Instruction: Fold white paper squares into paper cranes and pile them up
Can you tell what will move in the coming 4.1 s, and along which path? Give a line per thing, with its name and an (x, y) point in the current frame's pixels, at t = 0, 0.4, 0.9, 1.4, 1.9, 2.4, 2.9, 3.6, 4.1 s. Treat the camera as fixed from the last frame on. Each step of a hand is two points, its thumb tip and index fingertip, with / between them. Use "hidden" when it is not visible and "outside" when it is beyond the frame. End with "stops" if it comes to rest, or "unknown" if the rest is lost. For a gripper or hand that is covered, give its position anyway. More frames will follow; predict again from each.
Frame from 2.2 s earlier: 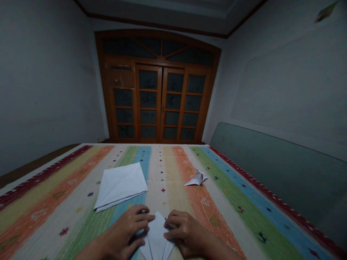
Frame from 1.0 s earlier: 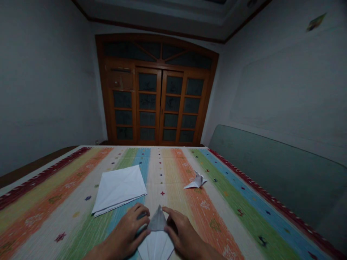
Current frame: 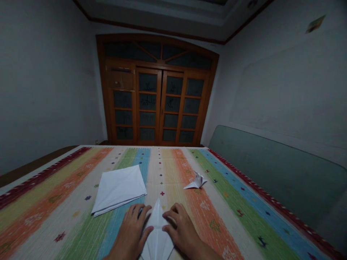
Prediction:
partly folded white paper: (157, 231) (157, 232) (159, 233) (159, 232) (159, 232) (159, 233) (160, 232) (159, 232) (159, 224)
left hand: (148, 224)/(153, 211) (150, 234)/(160, 214) (150, 236)/(160, 212) (149, 236)/(160, 211) (149, 235)/(160, 211) (150, 235)/(159, 212) (149, 235)/(157, 210) (148, 229)/(154, 202) (153, 214)/(152, 220)
right hand: (166, 230)/(162, 218) (162, 241)/(157, 216) (163, 240)/(161, 209) (163, 238)/(162, 209) (163, 240)/(161, 211) (161, 240)/(160, 211) (167, 226)/(161, 214) (168, 228)/(161, 208) (168, 216)/(168, 200)

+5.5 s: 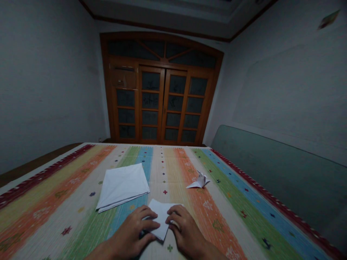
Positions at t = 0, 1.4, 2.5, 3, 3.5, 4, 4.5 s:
left hand: (154, 235)/(161, 228) (151, 235)/(157, 228) (149, 233)/(157, 204) (146, 224)/(157, 211) (156, 219)/(160, 218) (149, 228)/(159, 220) (150, 234)/(158, 227)
right hand: (173, 226)/(165, 225) (170, 231)/(168, 223) (170, 225)/(162, 225) (168, 232)/(158, 231) (167, 234)/(158, 233) (170, 226)/(160, 227) (170, 226)/(162, 226)

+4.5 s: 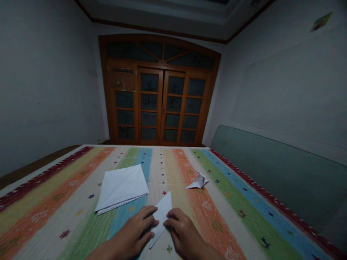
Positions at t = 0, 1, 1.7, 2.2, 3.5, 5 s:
partly folded white paper: (160, 218) (160, 224) (161, 227) (161, 226) (163, 227) (159, 229)
left hand: (150, 235)/(158, 228) (151, 238)/(157, 237) (153, 240)/(156, 239) (151, 224)/(154, 228) (157, 223)/(160, 207) (153, 225)/(152, 227)
right hand: (169, 227)/(162, 228) (168, 240)/(165, 228) (172, 240)/(166, 231) (172, 221)/(170, 223) (171, 219)/(166, 206) (170, 219)/(168, 202)

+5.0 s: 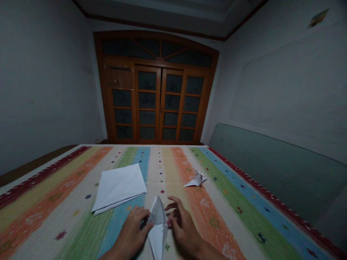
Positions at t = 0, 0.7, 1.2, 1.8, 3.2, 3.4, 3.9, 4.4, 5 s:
partly folded white paper: (158, 227) (158, 227) (158, 228) (158, 229) (156, 228) (156, 228) (158, 227) (157, 225) (157, 219)
left hand: (151, 223)/(150, 225) (148, 229)/(156, 232) (149, 239)/(157, 241) (149, 222)/(155, 218) (146, 229)/(157, 211) (146, 241)/(153, 220) (147, 236)/(155, 227) (149, 239)/(157, 230) (148, 232)/(156, 228)
right hand: (168, 217)/(167, 200) (169, 229)/(162, 228) (169, 234)/(160, 235) (167, 224)/(164, 224) (161, 248)/(153, 217) (162, 251)/(153, 217) (169, 231)/(161, 229) (167, 259)/(157, 230) (169, 231)/(164, 230)

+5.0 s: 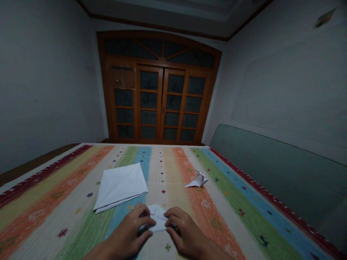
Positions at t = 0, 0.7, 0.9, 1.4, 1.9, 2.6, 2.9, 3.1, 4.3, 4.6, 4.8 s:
partly folded white paper: (157, 219) (158, 220) (158, 220) (159, 219) (158, 225) (155, 226) (157, 226) (159, 226) stops
left hand: (148, 232)/(156, 228) (151, 219)/(155, 223) (153, 218)/(155, 223) (150, 224)/(155, 224) (150, 225)/(154, 229) (148, 219)/(155, 222) (146, 229)/(158, 225) (152, 229)/(159, 226) (154, 226)/(157, 227) stops
right hand: (169, 231)/(164, 230) (169, 223)/(166, 225) (169, 223)/(164, 223) (170, 223)/(164, 214) (169, 221)/(161, 219) (171, 224)/(161, 221) (171, 224)/(162, 223) (171, 225)/(161, 222) (175, 228)/(174, 230) (176, 225)/(176, 228) (176, 222)/(175, 222)

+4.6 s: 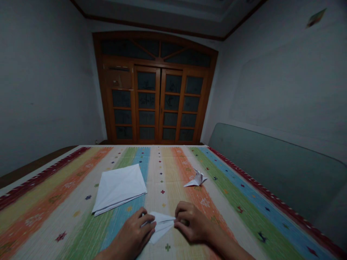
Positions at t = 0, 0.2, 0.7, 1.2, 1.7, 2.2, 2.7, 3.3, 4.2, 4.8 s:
partly folded white paper: (160, 225) (160, 225) (159, 225) (159, 225) (158, 225) (159, 224) (159, 220) (158, 217) stops
left hand: (154, 226)/(160, 227) (154, 226)/(159, 226) (152, 228)/(155, 226) (150, 229)/(154, 225) (150, 232)/(153, 226) (150, 225)/(153, 229) (146, 228)/(153, 226) (149, 229)/(154, 236) (153, 218)/(156, 222) (151, 217)/(154, 221)
right hand: (176, 225)/(176, 228) (176, 222)/(175, 222) (177, 220)/(174, 216) (175, 224)/(173, 222) (174, 222)/(172, 222) (175, 224)/(172, 224) (176, 218)/(170, 221) (174, 223)/(170, 226) (172, 220)/(168, 223) (171, 222)/(171, 222)

